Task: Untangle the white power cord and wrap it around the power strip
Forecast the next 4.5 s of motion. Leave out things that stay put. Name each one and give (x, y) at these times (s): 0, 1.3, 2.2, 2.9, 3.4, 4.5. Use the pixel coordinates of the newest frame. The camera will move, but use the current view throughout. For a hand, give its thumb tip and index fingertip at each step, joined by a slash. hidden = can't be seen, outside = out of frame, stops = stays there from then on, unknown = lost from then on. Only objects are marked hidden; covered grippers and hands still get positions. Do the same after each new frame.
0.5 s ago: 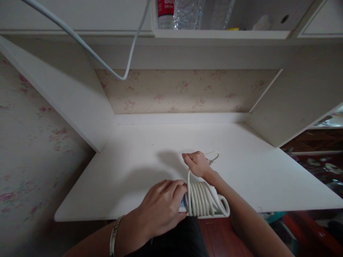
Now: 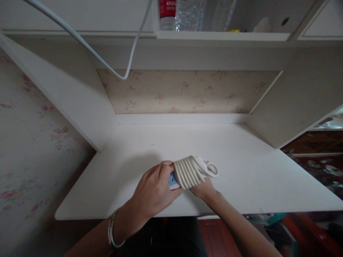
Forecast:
power strip with white cord: (186, 173) (181, 161) (186, 177) (175, 166) (178, 173) (179, 174)
left hand: (174, 183)/(175, 169) (170, 171)/(175, 160) (174, 188)/(173, 180) (169, 178)/(171, 173) (173, 188)/(178, 181) (182, 208)/(190, 215)
right hand: (185, 175)/(185, 176) (184, 183)/(191, 185) unknown

